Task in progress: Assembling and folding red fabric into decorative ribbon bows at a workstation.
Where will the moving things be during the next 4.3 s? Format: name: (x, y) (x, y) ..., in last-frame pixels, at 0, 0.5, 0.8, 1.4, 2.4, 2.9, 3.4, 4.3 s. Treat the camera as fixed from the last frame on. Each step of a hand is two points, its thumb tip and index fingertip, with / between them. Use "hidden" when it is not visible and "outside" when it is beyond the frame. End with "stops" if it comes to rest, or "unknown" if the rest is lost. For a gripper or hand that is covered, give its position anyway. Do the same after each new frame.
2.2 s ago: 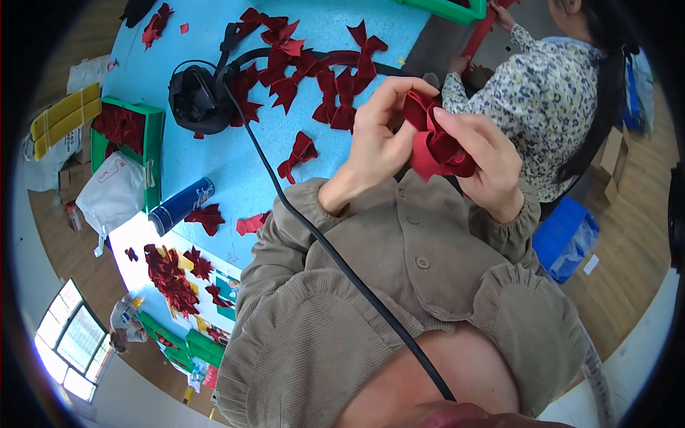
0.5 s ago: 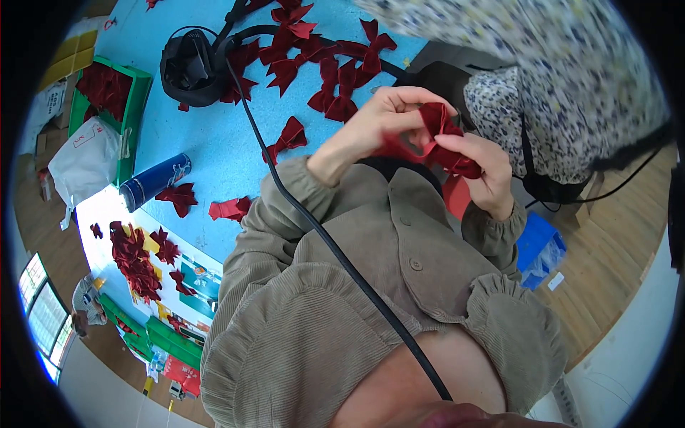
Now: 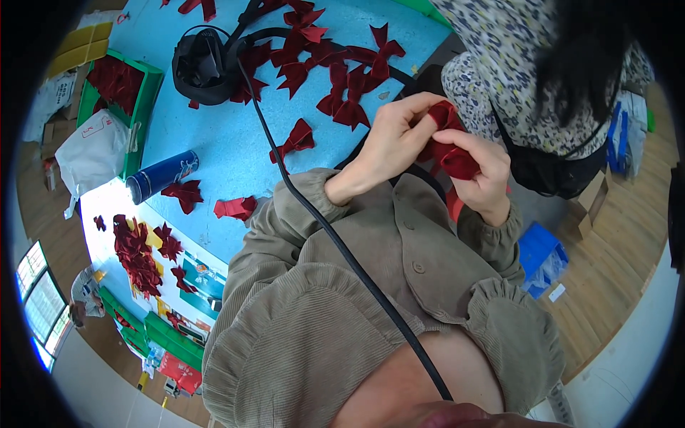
dark red velvet ribbon bow: (448, 143) (477, 117) (479, 113) (478, 115) (477, 115) (484, 127) (471, 111) (455, 120)
left hand: (433, 116)/(446, 109) (445, 86)/(456, 77) (429, 74)/(451, 69) (423, 74)/(446, 72) (447, 108)/(449, 71) (473, 135)/(474, 96) (466, 119)/(460, 90) (466, 138)/(465, 93)
right hand: (449, 153)/(443, 130) (501, 116)/(493, 93) (507, 112)/(501, 89) (508, 118)/(514, 96) (500, 118)/(489, 105) (498, 136)/(493, 115) (487, 135)/(477, 112) (467, 130)/(455, 97)

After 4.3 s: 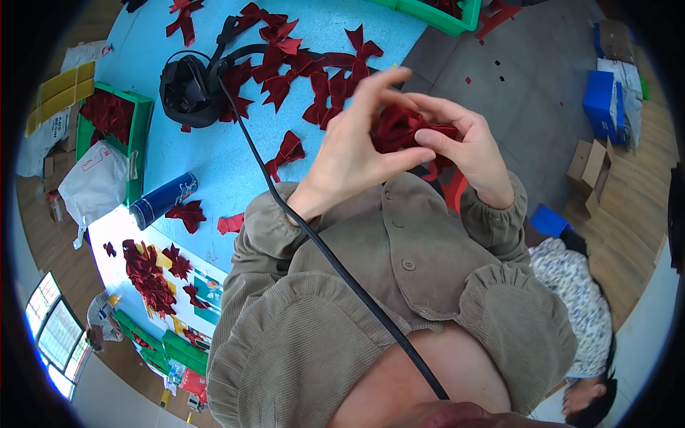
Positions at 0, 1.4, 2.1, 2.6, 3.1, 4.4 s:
dark red velvet ribbon bow: (407, 127) (416, 115) (418, 123) (417, 125) (416, 127) (418, 145)
left hand: (419, 145)/(411, 99) (399, 124)/(396, 113) (395, 122)/(387, 114) (388, 134)/(390, 118) (373, 136)/(378, 117) (383, 154)/(394, 140)
right hand: (422, 136)/(410, 102) (416, 132)/(414, 96) (425, 138)/(424, 112) (432, 141)/(426, 110) (429, 145)/(426, 113) (430, 148)/(414, 123)

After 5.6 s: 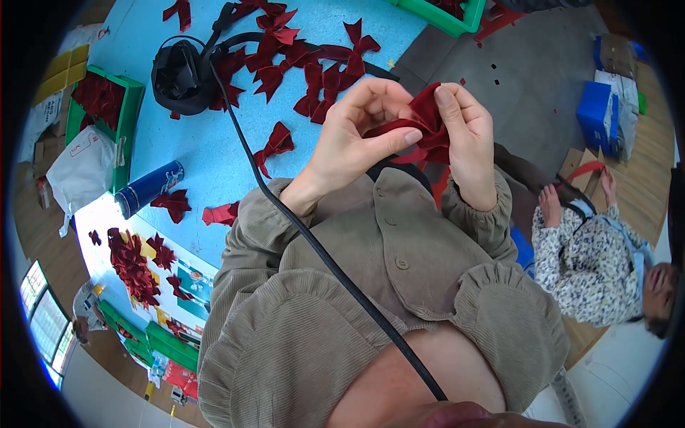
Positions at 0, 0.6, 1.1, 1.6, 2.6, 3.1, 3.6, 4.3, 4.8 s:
dark red velvet ribbon bow: (426, 124) (451, 74) (409, 77) (457, 29) (402, 66) (392, 75) (396, 76) (391, 84) (397, 91)
left hand: (415, 125)/(410, 112) (457, 96)/(444, 79) (423, 94)/(423, 75) (439, 29)/(433, 21) (377, 47)/(392, 61) (373, 63)/(385, 72) (377, 62)/(388, 72) (371, 71)/(382, 80) (379, 78)/(388, 87)
right hand: (438, 93)/(423, 100) (480, 64)/(475, 66) (431, 88)/(429, 55) (469, 58)/(465, 26) (431, 55)/(407, 64) (423, 59)/(398, 67) (424, 62)/(398, 68) (418, 68)/(396, 75) (422, 75)/(398, 82)

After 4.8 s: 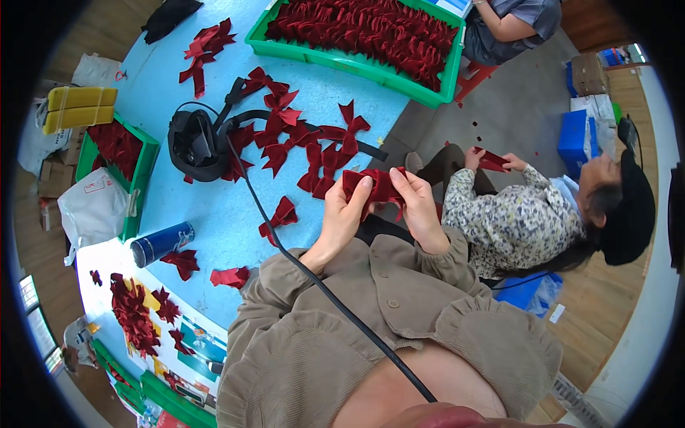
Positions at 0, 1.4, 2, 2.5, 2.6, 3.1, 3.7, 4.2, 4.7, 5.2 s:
dark red velvet ribbon bow: (380, 186) (415, 194) (419, 188) (409, 190) (409, 190) (410, 194) (412, 195) (421, 190) (426, 182) (423, 183)
left hand: (367, 179)/(374, 183) (402, 192)/(400, 190) (411, 197)/(405, 193) (402, 198)/(401, 196) (401, 198)/(400, 197) (401, 194)/(397, 193) (402, 201)/(397, 195) (412, 191)/(407, 188) (405, 176)/(407, 186) (392, 174)/(397, 182)
right hand: (397, 172)/(381, 179) (431, 190)/(427, 190) (433, 184)/(428, 183) (426, 190)/(420, 188) (424, 192)/(420, 189) (430, 195)/(421, 191) (434, 182)/(416, 186) (442, 179)/(426, 183) (458, 164)/(440, 166) (460, 165)/(446, 165)

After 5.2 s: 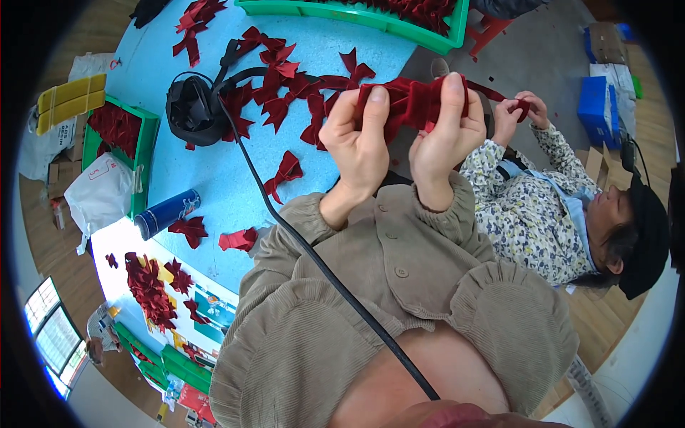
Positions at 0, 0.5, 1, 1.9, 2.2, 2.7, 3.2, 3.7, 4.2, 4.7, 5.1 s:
dark red velvet ribbon bow: (415, 103) (401, 97) (418, 117) (331, 246) (348, 223) (361, 212) (366, 213) (366, 210) (381, 190) (373, 159) (367, 139)
left hand: (371, 91)/(382, 103) (358, 89)/(372, 106) (378, 112)/(376, 122) (314, 247)/(311, 250) (325, 224)/(324, 225) (327, 209)/(332, 211) (341, 207)/(340, 198) (361, 221)/(357, 202) (348, 213)/(343, 192) (360, 176)/(351, 158) (366, 133)/(358, 103)
right hand: (460, 80)/(444, 82) (474, 91)/(441, 80) (452, 109)/(452, 94) (342, 216)/(347, 230) (372, 194)/(376, 215) (389, 183)/(391, 206) (398, 185)/(395, 201) (393, 175)/(384, 188) (392, 199)/(400, 181) (404, 166)/(393, 162) (398, 152)/(400, 147)

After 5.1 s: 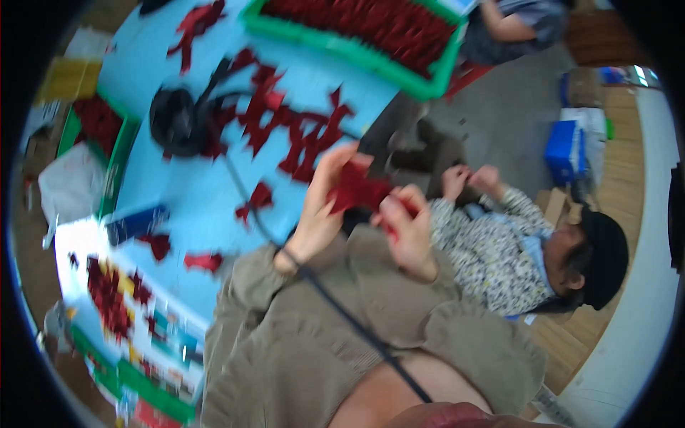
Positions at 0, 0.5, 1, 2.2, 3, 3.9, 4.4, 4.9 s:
dark red velvet ribbon bow: (361, 190) (382, 126) (357, 179) (308, 193) (336, 178) (343, 192) (342, 165) (328, 161)
left hand: (363, 187)/(358, 155) (383, 133)/(374, 86) (348, 170)/(336, 135) (313, 167)/(327, 152) (332, 176)/(324, 146) (313, 174)/(330, 155) (315, 153)/(331, 143) (304, 145)/(322, 151)
right hand: (386, 205)/(388, 200) (388, 147)/(407, 114) (361, 176)/(375, 159) (318, 236)/(314, 226) (380, 189)/(372, 164) (326, 232)/(356, 172) (347, 199)/(346, 177) (352, 185)/(359, 160)

